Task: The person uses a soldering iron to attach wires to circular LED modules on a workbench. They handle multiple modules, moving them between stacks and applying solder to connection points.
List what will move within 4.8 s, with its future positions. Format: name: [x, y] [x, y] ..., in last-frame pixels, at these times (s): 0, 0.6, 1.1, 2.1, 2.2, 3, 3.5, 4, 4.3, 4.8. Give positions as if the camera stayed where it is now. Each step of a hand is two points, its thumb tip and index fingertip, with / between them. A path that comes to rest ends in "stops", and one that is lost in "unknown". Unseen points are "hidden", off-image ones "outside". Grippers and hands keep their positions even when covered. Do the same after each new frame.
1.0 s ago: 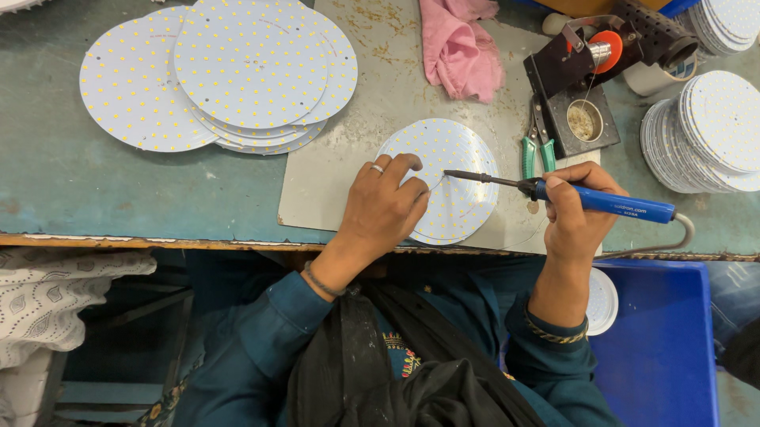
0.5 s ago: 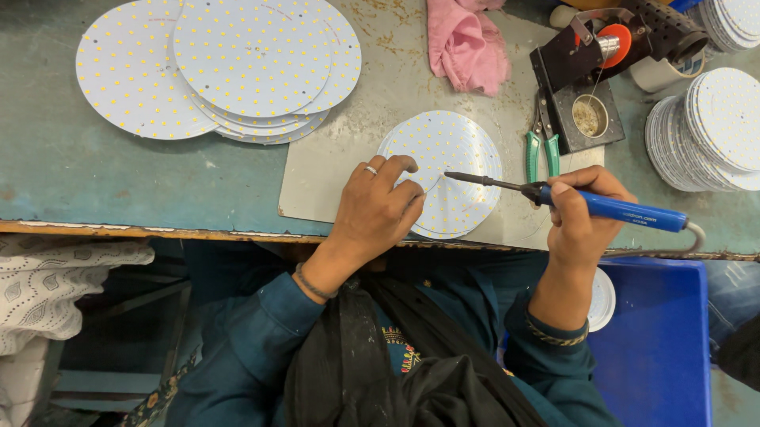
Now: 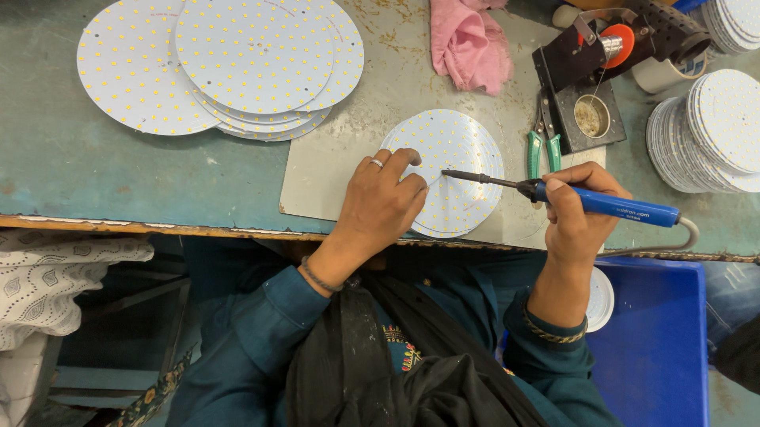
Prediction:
blue soldering iron: [564, 195] [585, 193] [595, 190] [570, 192] [562, 193] [557, 196] [568, 200] [559, 197] [570, 200] [554, 203]
thin solder wire: [430, 187] [392, 178] [352, 168] [463, 268] [461, 267] stops
round white LED module: [441, 172] [425, 171] [387, 154] [300, 44] stops
left hand: [423, 192]/[419, 186] [372, 202]/[370, 189] [343, 176]/[344, 176] [426, 187]/[421, 184] [429, 190]/[423, 186] [425, 184]/[419, 183] [418, 188]/[415, 183] [412, 197]/[408, 194] stops
right hand: [559, 184]/[550, 182] [584, 185]/[579, 190] [607, 186]/[601, 190] [567, 180]/[558, 183] [561, 180]/[554, 181] [553, 184]/[548, 185] [567, 189]/[558, 188] [552, 185]/[548, 183] [568, 189]/[559, 189] [547, 195]/[539, 191]

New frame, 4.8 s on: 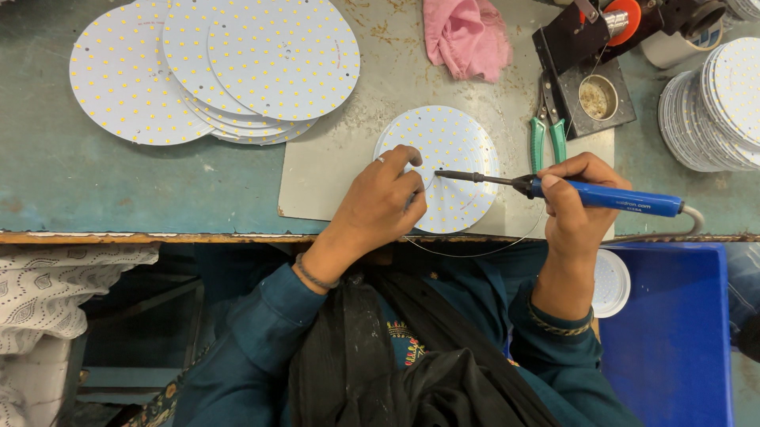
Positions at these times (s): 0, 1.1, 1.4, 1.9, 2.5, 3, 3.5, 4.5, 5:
blue soldering iron: [562, 190] [584, 188] [603, 179] [570, 183] [558, 183] [565, 189] [553, 193] [598, 195] [717, 149]
thin solder wire: [463, 256] [455, 271] [455, 265] [455, 257] [457, 247] [454, 250] [453, 247] [423, 267] [434, 258]
round white LED module: [437, 168] [403, 171] [315, 111] [254, 29] stops
round white LED module: hidden [430, 166] [430, 166] [430, 166] [430, 166] [430, 166] [430, 166] [405, 180] [400, 167]
left hand: [420, 193]/[413, 193] [369, 218]/[372, 217] [301, 150]/[300, 143] [414, 179]/[407, 175] [428, 180]/[423, 177] [423, 188]/[417, 185] [425, 183]/[419, 182] [362, 227]/[363, 219] [343, 220]/[344, 217]
right hand: [554, 182]/[546, 178] [601, 180]/[595, 182] [633, 174]/[622, 172] [573, 173]/[565, 174] [553, 171]/[547, 170] [562, 182]/[553, 180] [544, 180]/[540, 178] [616, 186]/[601, 188] [752, 140]/[737, 143]

